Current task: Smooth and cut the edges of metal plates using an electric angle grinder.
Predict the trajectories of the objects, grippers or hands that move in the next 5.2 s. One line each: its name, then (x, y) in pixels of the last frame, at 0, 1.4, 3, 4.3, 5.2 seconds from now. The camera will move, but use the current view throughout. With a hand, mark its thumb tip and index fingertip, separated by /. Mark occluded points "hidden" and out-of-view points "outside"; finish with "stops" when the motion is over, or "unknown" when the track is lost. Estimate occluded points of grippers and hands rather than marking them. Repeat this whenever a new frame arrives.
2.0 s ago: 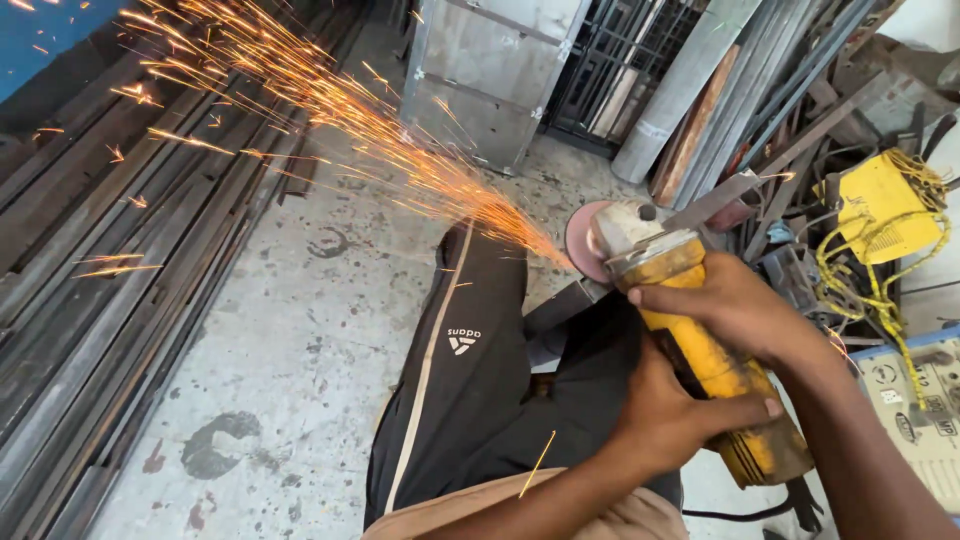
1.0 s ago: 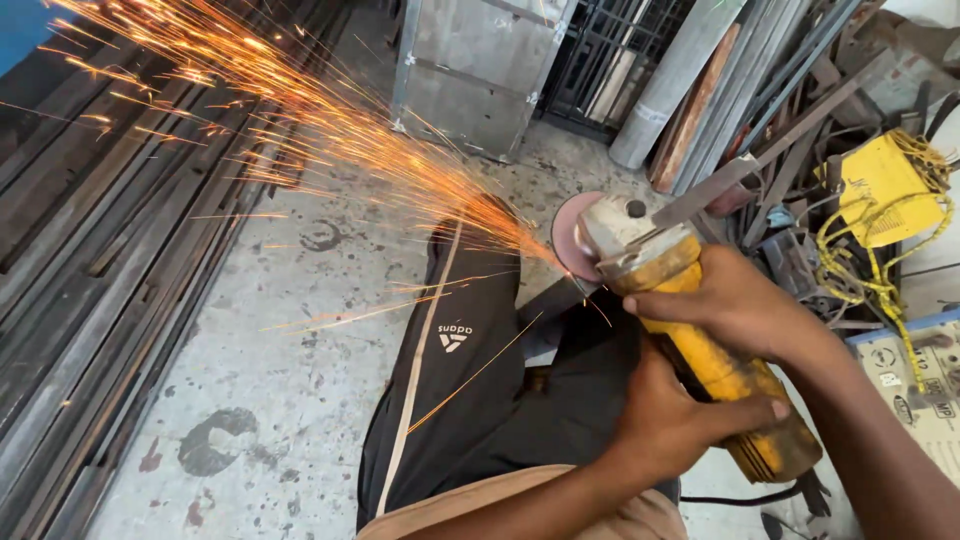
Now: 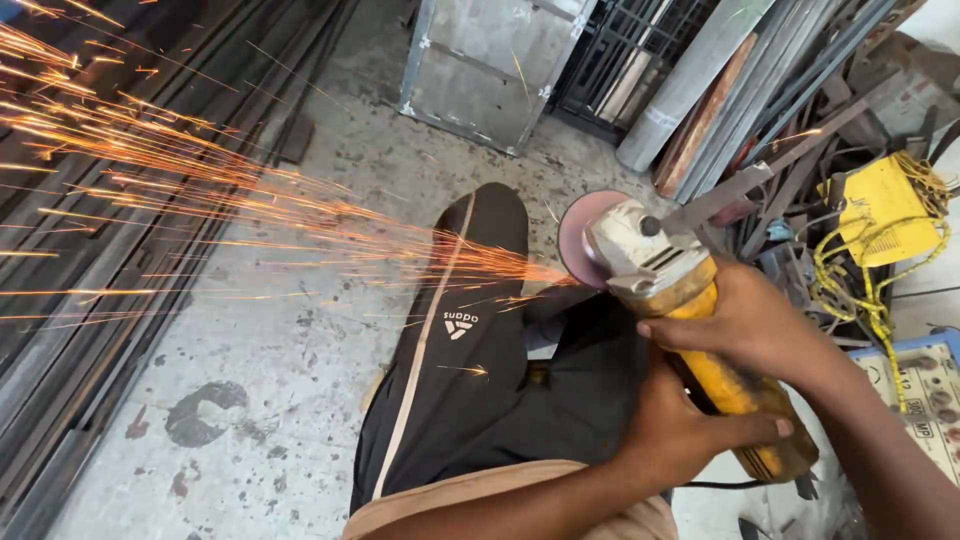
yellow angle grinder: (696, 330) (672, 335) (695, 245) (674, 317) (675, 341)
left hand: (780, 426)/(718, 324) (735, 460)/(732, 382) (787, 256)/(797, 250) (738, 422)/(747, 377) (715, 437)/(721, 413)
right hand: (652, 330)/(652, 287) (631, 355)/(681, 296) unknown

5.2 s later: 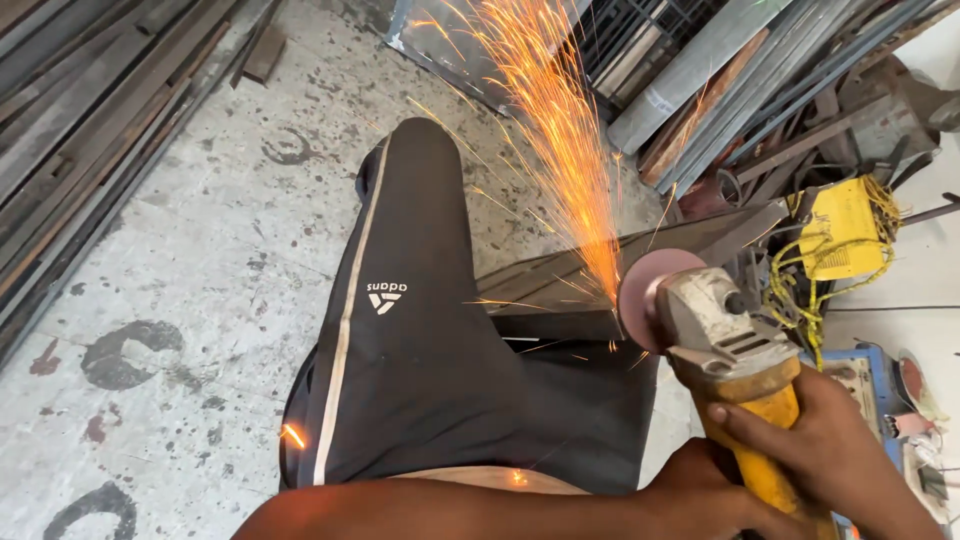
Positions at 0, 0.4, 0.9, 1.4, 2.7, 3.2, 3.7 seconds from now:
yellow angle grinder: (750, 405) (754, 399) (755, 392) (747, 403) (746, 437) (730, 457) (725, 460)
right hand: (721, 408)/(735, 384) (720, 400)/(731, 370) (722, 386)/(732, 364) (715, 392)/(721, 371) (712, 430)/(722, 398) (702, 458)/(714, 415) (705, 458)/(715, 423)

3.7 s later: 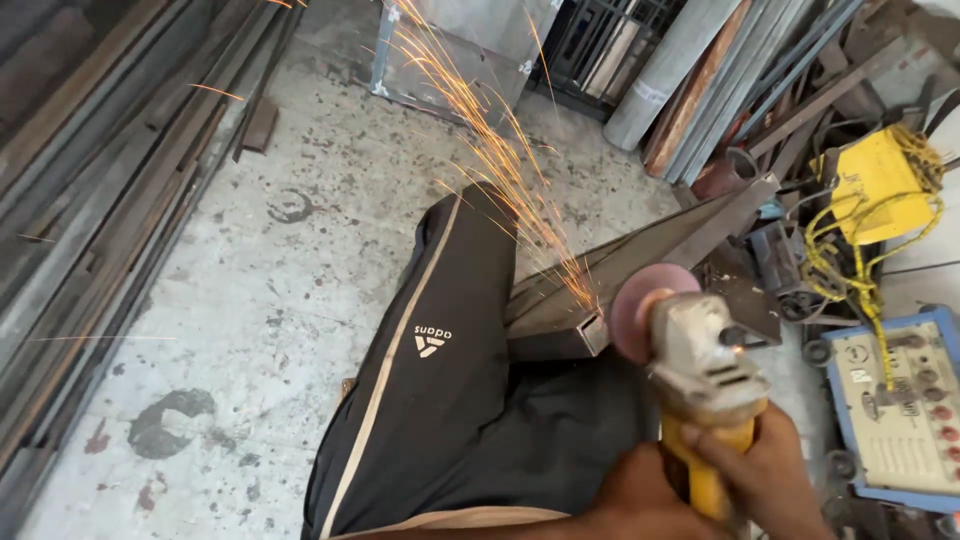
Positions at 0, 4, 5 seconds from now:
yellow angle grinder: (711, 435) (702, 469) hidden
dark framed metal panel: (622, 273) (633, 217) (584, 141)
left hand: outside/(719, 514) (628, 199)/(623, 159) (577, 74)/(509, 32)
right hand: (690, 437)/(698, 400) (701, 461)/(689, 459) (649, 185)/(655, 141)

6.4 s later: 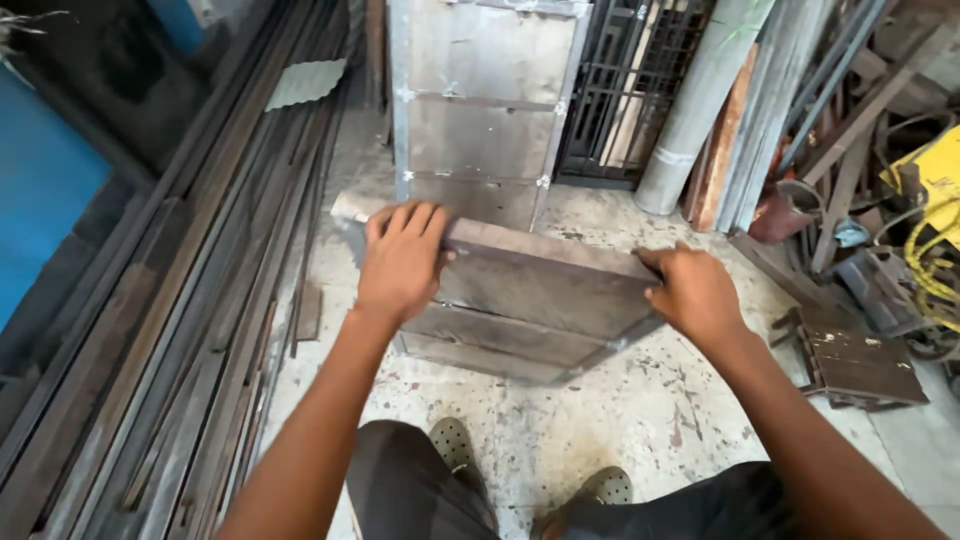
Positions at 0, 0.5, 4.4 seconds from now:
dark framed metal panel: (502, 305) (528, 270) (437, 473)
left hand: (454, 257)/(451, 212) (513, 236)/(493, 218) outside
right hand: (648, 294)/(638, 254) (654, 265)/(668, 224) outside/(821, 526)

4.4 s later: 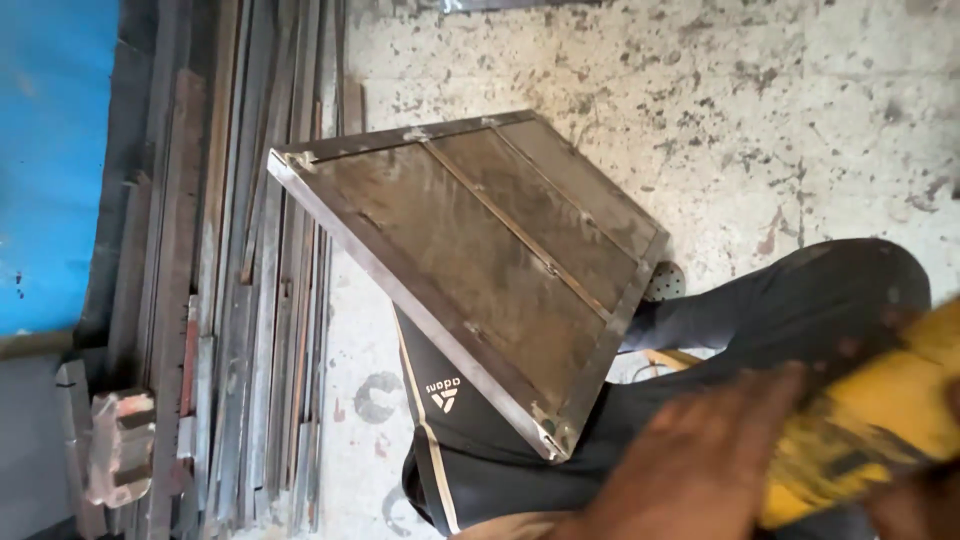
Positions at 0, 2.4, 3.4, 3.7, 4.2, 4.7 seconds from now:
yellow angle grinder: (862, 428) (582, 394) (582, 375) (584, 368) (567, 353) (470, 247)
left hand: (751, 470)/(747, 354) (664, 539)/(629, 443) (666, 439)/(614, 382) (666, 437)/(613, 381) (649, 426)/(594, 363) (546, 305)/(501, 270)
right hand: outside/(893, 329) (533, 360)/(541, 353) (531, 335)/(536, 337) (535, 329)/(540, 334) (520, 308)/(531, 308) (420, 208)/(432, 221)

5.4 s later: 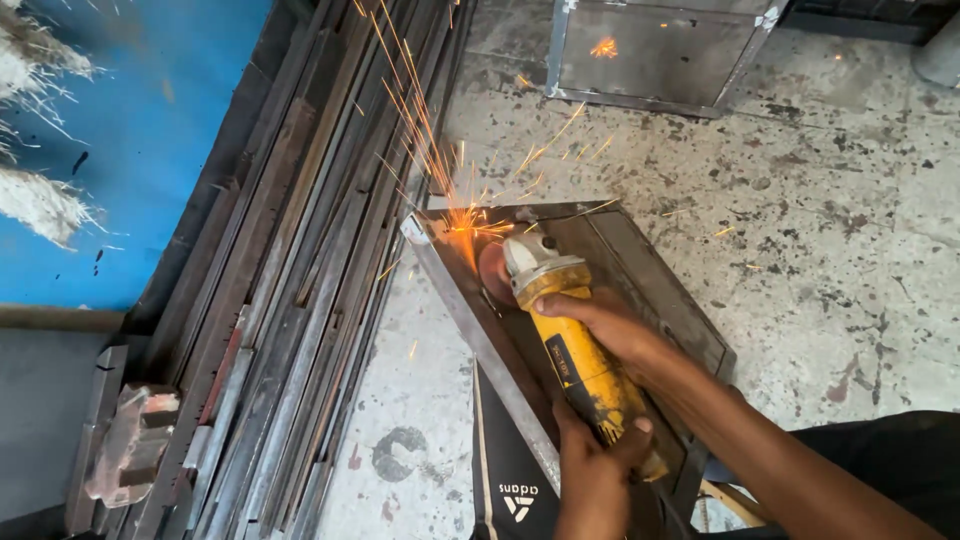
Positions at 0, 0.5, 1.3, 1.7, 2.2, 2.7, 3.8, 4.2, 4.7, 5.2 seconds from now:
yellow angle grinder: (576, 351) (605, 355) (590, 365) (592, 369) (632, 383) (659, 364) (732, 490) (724, 463) (714, 432) (722, 427)
left hand: (646, 425)/(579, 377) (671, 444)/(601, 379) (663, 470)/(577, 395) (662, 477)/(575, 401) (696, 476)/(636, 409) (722, 396)/(701, 383) outside outside/(760, 520) (779, 513)/(744, 467) (795, 495)/(752, 455)
right hand: (545, 305)/(541, 316) (581, 313)/(573, 328) (565, 328)/(556, 337) (567, 329)/(556, 341) (613, 335)/(598, 353) (632, 314)/(618, 329) (693, 439)/(691, 454) (687, 431)/(702, 446) (675, 424)/(708, 397) (687, 421)/(701, 394)

